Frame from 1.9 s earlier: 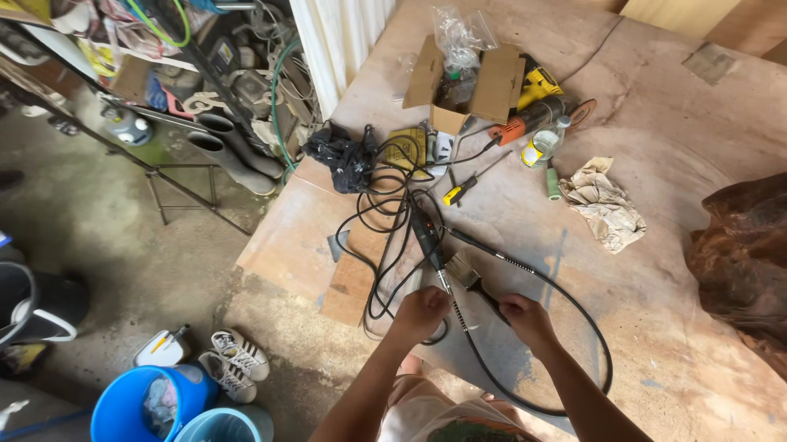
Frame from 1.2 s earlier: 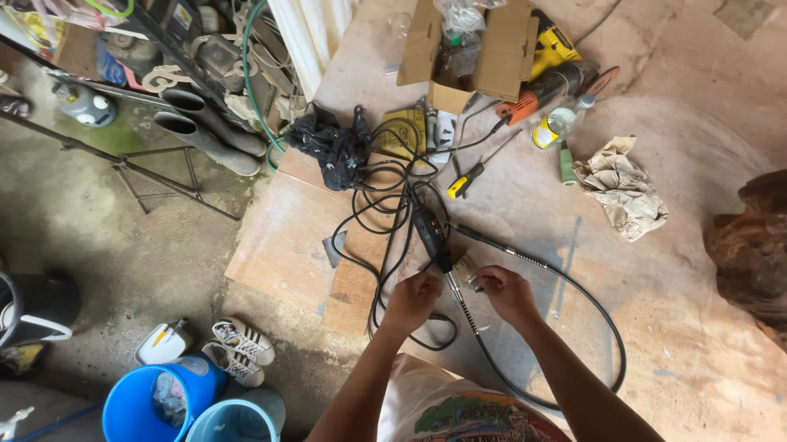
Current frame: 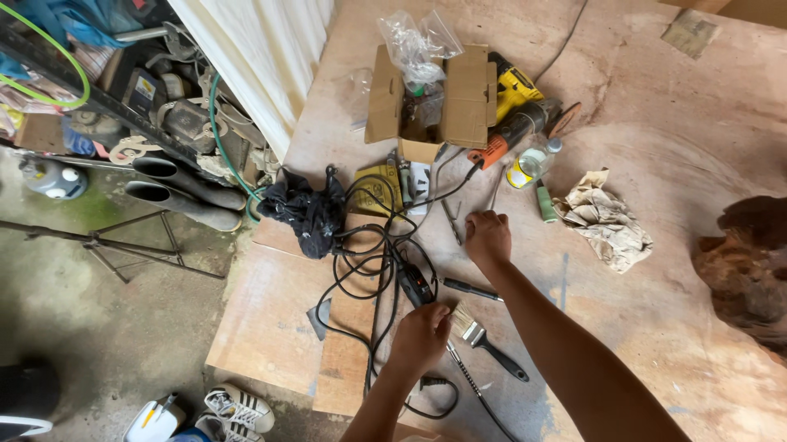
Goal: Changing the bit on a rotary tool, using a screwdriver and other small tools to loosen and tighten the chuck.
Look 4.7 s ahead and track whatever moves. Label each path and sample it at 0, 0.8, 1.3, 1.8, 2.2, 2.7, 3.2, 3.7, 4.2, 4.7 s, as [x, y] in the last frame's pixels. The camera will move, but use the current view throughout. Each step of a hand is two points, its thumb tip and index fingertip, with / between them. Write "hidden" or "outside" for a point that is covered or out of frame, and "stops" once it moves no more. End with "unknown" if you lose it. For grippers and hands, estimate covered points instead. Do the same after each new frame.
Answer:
black flex-shaft handpiece with cutting disc: [469, 289] [469, 289] [469, 289] [469, 289] [469, 289] [479, 273] [494, 307] [469, 374] [468, 376] [494, 361]
yellow and black screwdriver: [489, 210] [491, 230] stops
small L-shaped hex key: [457, 210] [462, 257] [517, 371] hidden hidden hidden [527, 355] [491, 357] [507, 368] [522, 371]
left hand: [452, 318]/[451, 316] [430, 317]/[436, 308] [428, 320]/[438, 298] [442, 319]/[443, 320] [458, 313]/[460, 304] [464, 258]/[459, 255] [482, 291]/[464, 289] [488, 363]/[483, 332] [478, 358]/[481, 326] [509, 365]/[493, 319]
right hand: [472, 225]/[466, 225] [460, 263]/[468, 264] [519, 353]/[510, 353] [504, 360]/[500, 355] [497, 361]/[494, 353] [522, 363]/[518, 354] [538, 341]/[535, 327] [510, 348]/[513, 338] [524, 361]/[528, 352] [539, 362]/[543, 356]

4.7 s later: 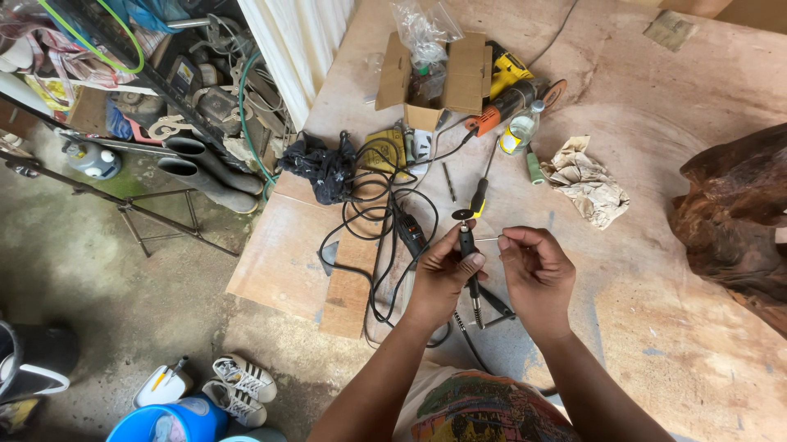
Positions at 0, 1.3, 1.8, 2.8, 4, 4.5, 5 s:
black flex-shaft handpiece with cutting disc: [467, 246] [457, 255] [434, 278] [393, 315] [384, 224] [383, 220] [391, 210]
small L-shaped hex key: [487, 239] [467, 265] [443, 284] hidden hidden hidden hidden
left hand: [482, 256]/[470, 222] [466, 268]/[463, 239] [433, 271]/[447, 256] [382, 309]/[398, 299] [382, 220]/[397, 226] [378, 216]/[394, 222] [382, 204]/[401, 212]
right hand: [503, 241]/[506, 234] [476, 264]/[462, 256] [443, 284]/[435, 282] [473, 296]/[466, 292] [434, 205]/[427, 207] [457, 203]/[453, 202] [434, 123]/[431, 125]

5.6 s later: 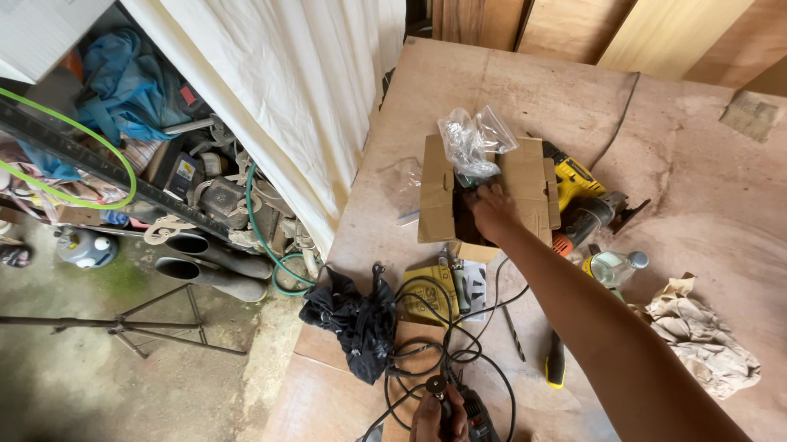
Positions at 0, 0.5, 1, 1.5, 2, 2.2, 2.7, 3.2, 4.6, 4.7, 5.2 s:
black flex-shaft handpiece with cutting disc: [444, 409] [455, 402] [462, 406] outside outside outside outside outside outside outside outside
small flat metal wrench: hidden hidden hidden [590, 338] outside outside outside outside outside outside outside
left hand: [433, 389]/[460, 401] [450, 386]/[471, 398] [455, 396]/[478, 398] outside outside outside outside outside outside outside outside
right hand: [484, 217]/[467, 199] [474, 217]/[472, 215] [484, 215]/[496, 192] [594, 345]/[626, 368] outside outside outside outside outside outside outside

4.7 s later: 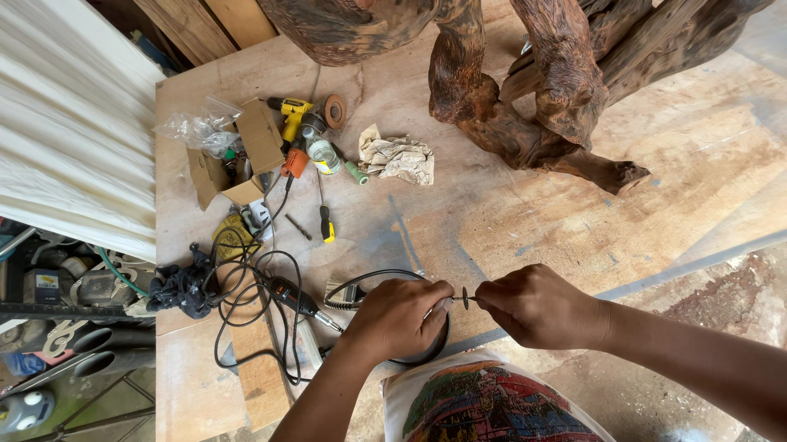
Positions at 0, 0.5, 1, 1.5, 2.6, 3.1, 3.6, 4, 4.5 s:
black flex-shaft handpiece with cutting disc: [435, 302] [442, 318] [438, 315] [437, 311] [430, 303] [396, 307] [404, 314] [407, 311] [411, 309]
small flat metal wrench: [473, 298] [477, 314] [473, 308] [472, 303] [463, 296] [454, 283] [440, 299] stops
left hand: [444, 303]/[448, 302] [450, 321]/[456, 318] [446, 315]/[445, 315] [445, 312]/[445, 313] [439, 302]/[435, 302] [403, 295]/[428, 304] [417, 299]/[436, 316] [418, 297]/[439, 310] [422, 297]/[441, 311]
right hand: [488, 297]/[492, 314] [486, 316]/[493, 327] [482, 309]/[485, 325] [482, 301]/[473, 316] [468, 292]/[464, 315] [468, 279]/[448, 289] [448, 290]/[435, 299] [448, 290]/[442, 300] [452, 295]/[450, 304]

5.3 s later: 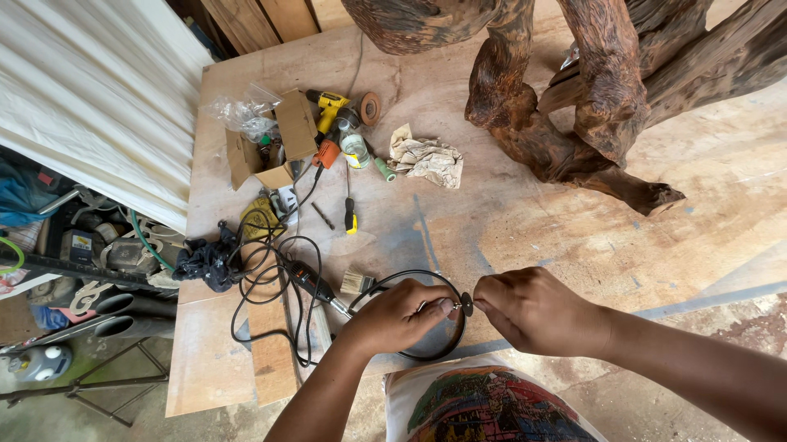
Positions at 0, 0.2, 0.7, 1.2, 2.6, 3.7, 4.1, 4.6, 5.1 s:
black flex-shaft handpiece with cutting disc: [438, 306] [439, 302] [441, 295] [438, 300] [267, 269] [362, 227] [404, 245] [540, 239] outside
small flat metal wrench: [475, 302] [474, 297] [474, 292] [470, 297] [337, 206] stops
left hand: [450, 298]/[464, 313] [446, 295]/[459, 306] [446, 287]/[457, 298] [444, 293]/[454, 298] [260, 260]/[283, 251] [325, 213]/[331, 220] [314, 219]/[317, 212] [442, 314]/[443, 303] [524, 368]/[525, 359]
right hand: [484, 297]/[484, 307] [483, 292]/[481, 301] [482, 287]/[484, 296] [476, 293]/[472, 299] [322, 206]/[330, 204] [368, 247]/[367, 253] [400, 273]/[399, 264] [490, 235]/[493, 218] [781, 236]/[771, 237]

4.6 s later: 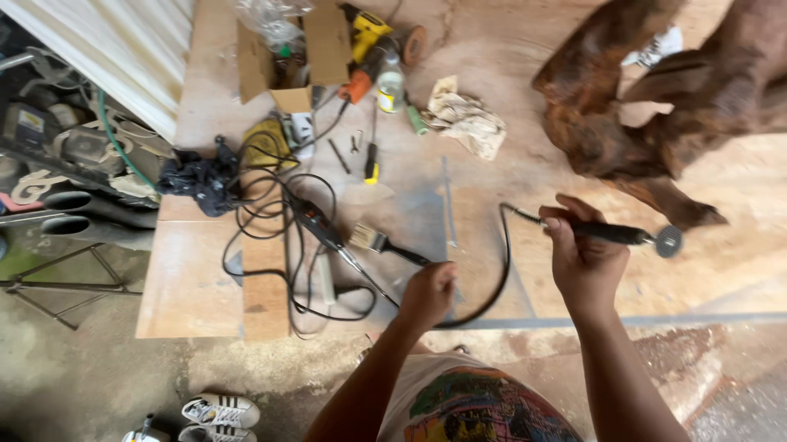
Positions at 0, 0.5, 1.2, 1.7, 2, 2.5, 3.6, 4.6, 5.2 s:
black flex-shaft handpiece with cutting disc: [610, 233] outside [564, 212] [485, 219] [471, 222] [451, 210] [483, 196] [448, 205] [369, 228]
left hand: [453, 282]/[456, 271] [513, 345]/[515, 336] [436, 312]/[437, 305] [338, 258]/[343, 253] [306, 214]/[310, 210] [311, 212]/[321, 207] [314, 208]/[322, 209] [306, 215]/[323, 206] [305, 215]/[320, 206]
right hand: [553, 217]/[560, 200] outside [543, 225]/[532, 233] [471, 240]/[465, 248] [458, 241]/[455, 253] [438, 231]/[439, 243] [483, 212]/[472, 218] [446, 226]/[438, 229] [375, 245]/[373, 250]

